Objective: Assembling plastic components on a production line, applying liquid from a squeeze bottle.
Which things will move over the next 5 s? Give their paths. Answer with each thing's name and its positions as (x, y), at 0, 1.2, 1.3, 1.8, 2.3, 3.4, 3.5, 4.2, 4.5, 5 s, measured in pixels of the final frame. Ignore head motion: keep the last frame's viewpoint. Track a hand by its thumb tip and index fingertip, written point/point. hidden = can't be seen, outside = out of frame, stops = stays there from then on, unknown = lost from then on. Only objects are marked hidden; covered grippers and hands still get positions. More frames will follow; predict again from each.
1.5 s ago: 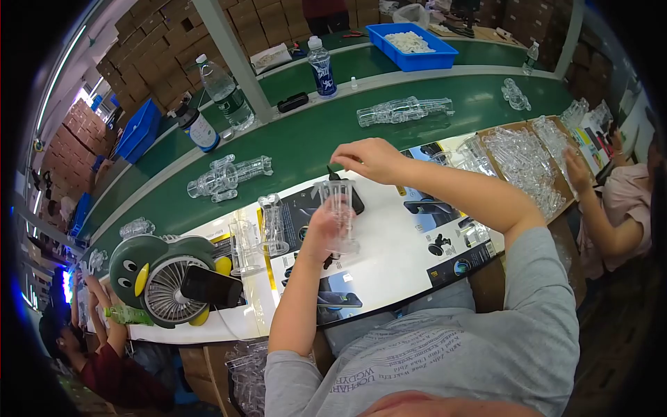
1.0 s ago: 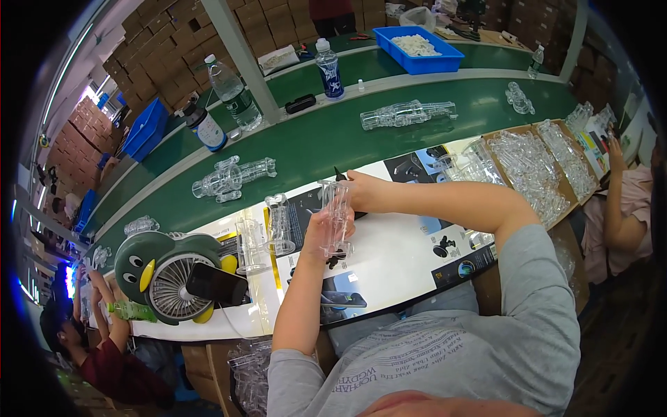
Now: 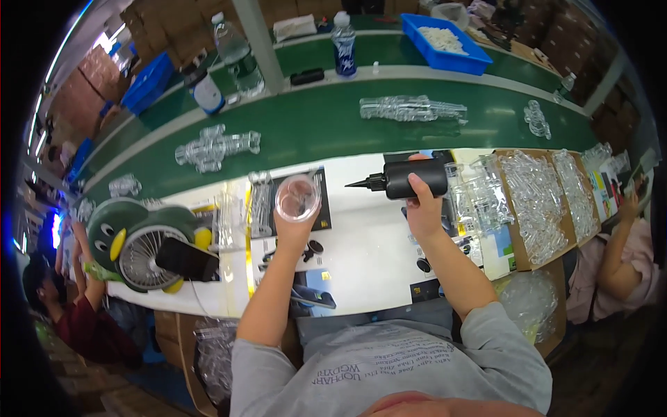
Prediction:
black squeeze bottle: (411, 179) (399, 207) (400, 207) (402, 205) (404, 202) (411, 191) stops
clear plastic flanged tube: (298, 200) (313, 207) (313, 207) (315, 209) (317, 210) (325, 202) stops
left hand: (317, 201)/(303, 182) (325, 203)/(315, 187) (325, 202)/(316, 186) (325, 203)/(316, 187) (327, 204)/(318, 188) (335, 212)/(320, 187) (334, 212)/(319, 187) (323, 205)/(311, 180) (319, 201)/(312, 178) (316, 202)/(313, 181)
right hand: (412, 178)/(414, 159) (396, 212)/(406, 182) (395, 212)/(405, 183) (397, 210)/(406, 181) (399, 207)/(408, 178) (407, 192)/(417, 168) (407, 192)/(416, 168) stops

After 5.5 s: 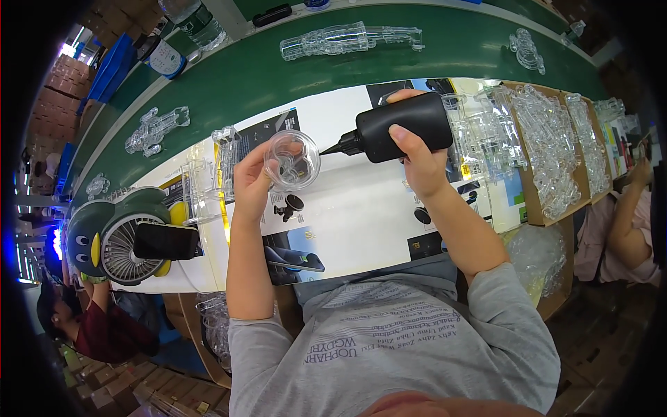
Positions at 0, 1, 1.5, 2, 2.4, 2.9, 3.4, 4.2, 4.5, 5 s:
black squeeze bottle: (400, 128) (404, 134) (402, 137) (402, 138) (401, 139) (398, 143) (396, 146) (394, 148) (394, 149) (397, 126)
clear plastic flanged tube: (292, 161) (298, 198) (298, 203) (298, 204) (300, 208) (303, 217) (306, 221) (309, 224) (307, 223) (301, 207)
left hand: (278, 159)/(287, 138) (284, 185)/(309, 175) (288, 189)/(308, 187) (291, 188)/(310, 188) (294, 199)/(312, 190) (302, 195)/(319, 200) (303, 200)/(325, 208) (310, 202)/(328, 211) (305, 198)/(325, 210) (297, 186)/(314, 188)
right hand: (395, 132)/(394, 100) (401, 145)/(393, 106) (399, 149)/(390, 111) stops

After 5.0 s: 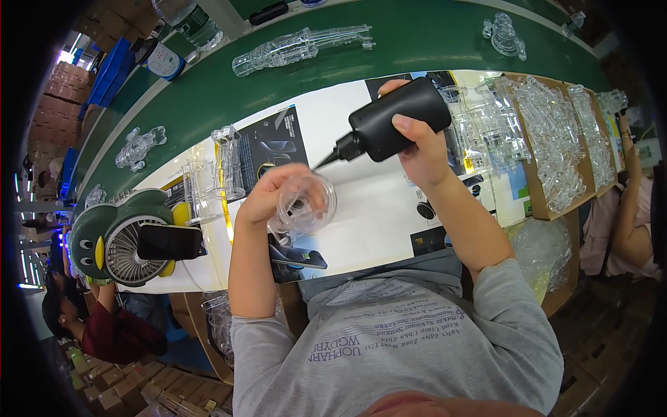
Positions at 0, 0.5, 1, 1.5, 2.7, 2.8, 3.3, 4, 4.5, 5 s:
black squeeze bottle: (396, 121) (377, 96) (357, 116) stops
clear plastic flanged tube: (302, 204) (287, 166) (293, 161) (308, 151) (416, 78) (437, 64) (518, 32) (498, 28) (509, 19) (389, 71)
clear plastic body with side tubes: (504, 36) (504, 36) (504, 36) (504, 36) (504, 36) (504, 36) (504, 36) (504, 36) outside (276, 71)
left hand: (297, 184)/(315, 185) (268, 144)/(282, 137) (269, 147)/(280, 136) (285, 155)/(286, 133) (288, 135)/(299, 118) (291, 131)/(302, 116) (277, 139)/(293, 124) (272, 144)/(288, 130) (277, 144)/(294, 130) (278, 141)/(296, 118)
right hand: (398, 123)/(385, 92) (367, 106)/(373, 77) (382, 118)/(357, 102) (344, 152)/(332, 134) (388, 106)/(386, 69) (408, 85)/(402, 55) (501, 18)/(498, 21) (483, 4)/(480, 5) (495, 1)/(491, 4) (372, 91)/(361, 71)

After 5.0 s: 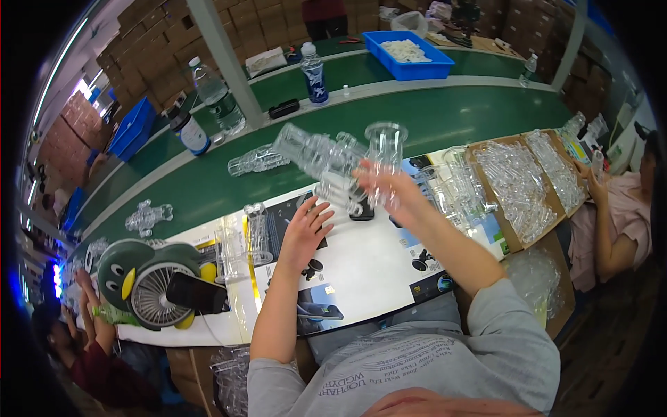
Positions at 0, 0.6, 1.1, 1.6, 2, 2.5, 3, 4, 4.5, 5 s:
clear plastic flanged tube: (384, 162) (340, 244) (353, 278) (347, 238) (345, 244) (345, 245) (344, 245) (343, 246) (341, 251) (338, 261)
clear plastic body with side tubes: (323, 162) (308, 211) (281, 223) (280, 225) (285, 227) (285, 227) (285, 227) (284, 227) (280, 236) (280, 241)
left hand: (304, 216)/(316, 200) (282, 210)/(301, 200) (247, 217)/(264, 199) (244, 219)/(257, 199) (247, 217)/(261, 196) (248, 217)/(263, 196) (248, 218)/(262, 196) (260, 218)/(263, 199) (252, 225)/(260, 202) (254, 226)/(265, 205)
right hand: (373, 177)/(363, 163) (350, 252)/(335, 228) (355, 271)/(338, 252) (355, 260)/(346, 234) (350, 264)/(343, 238) (350, 265)/(344, 237) (349, 267)/(342, 239) (349, 265)/(342, 236) (348, 271)/(334, 250) (340, 279)/(333, 256)

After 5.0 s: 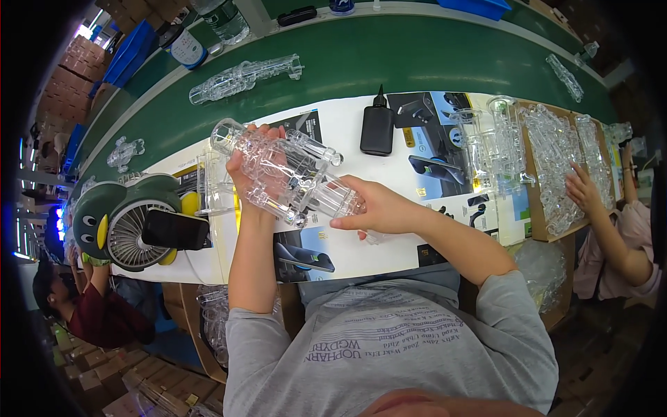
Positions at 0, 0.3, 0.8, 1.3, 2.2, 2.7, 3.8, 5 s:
black squeeze bottle: (377, 129) (377, 129) (377, 129) (377, 129) (377, 129) (377, 129) (380, 123) (422, 136)
clear plastic flanged tube: (338, 201) (335, 199) (390, 134) (489, 53) (492, 59) (472, 50) stops
clear plastic body with side tubes: (273, 167) (271, 163) (313, 111) (441, 50) (443, 54) (423, 45) stops
clear plastic flanged tube: (505, 134) (505, 134) (505, 134) (505, 134) (505, 134) (497, 125) (302, 145) (312, 150)
left hand: (236, 152)/(253, 126) (234, 151)/(252, 122) (266, 139)/(280, 111) (285, 131)/(297, 116) (283, 133)/(297, 119) (292, 135)/(307, 128) (304, 139)/(317, 122) (327, 161)/(316, 133)
right hand: (336, 227)/(332, 194) (333, 227)/(329, 192) (406, 159)/(400, 107) (499, 69)/(496, 39) (495, 63)/(495, 53) (498, 98)/(498, 95) (387, 134)/(374, 111) (433, 118)/(417, 123)

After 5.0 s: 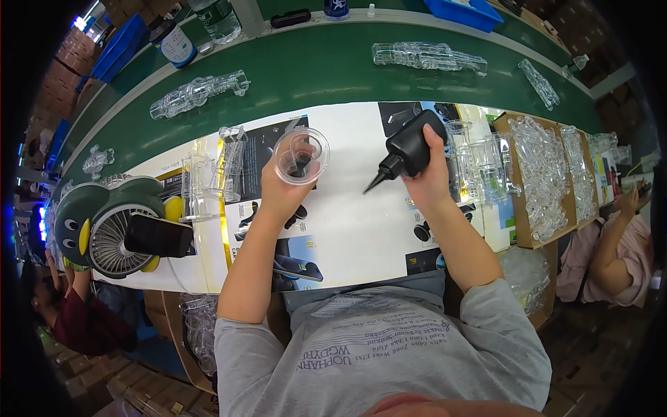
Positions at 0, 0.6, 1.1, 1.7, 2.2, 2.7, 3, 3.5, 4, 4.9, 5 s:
black squeeze bottle: (413, 146) (418, 178) (416, 180) (417, 177) (419, 173) (421, 168) (424, 164) (425, 157) stops
clear plastic flanged tube: (301, 157) (308, 166) (309, 166) (310, 167) (310, 169) (313, 171) (316, 172) (318, 170) stops
left hand: (317, 169)/(306, 140) (313, 160)/(307, 137) (316, 162)/(311, 140) (317, 163)/(312, 140) (316, 164)/(312, 141) (319, 165)/(315, 143) (324, 171)/(321, 144) (332, 186)/(316, 153) (328, 183)/(312, 145) (315, 172)/(308, 141) (312, 170)/(306, 143)
right hand: (425, 129)/(408, 133) (403, 187)/(403, 165) (400, 195)/(398, 169) (403, 188)/(398, 164) (406, 177)/(402, 161) (410, 172)/(411, 152) (411, 169)/(417, 148) (415, 160)/(419, 142) (417, 153)/(420, 139) stops

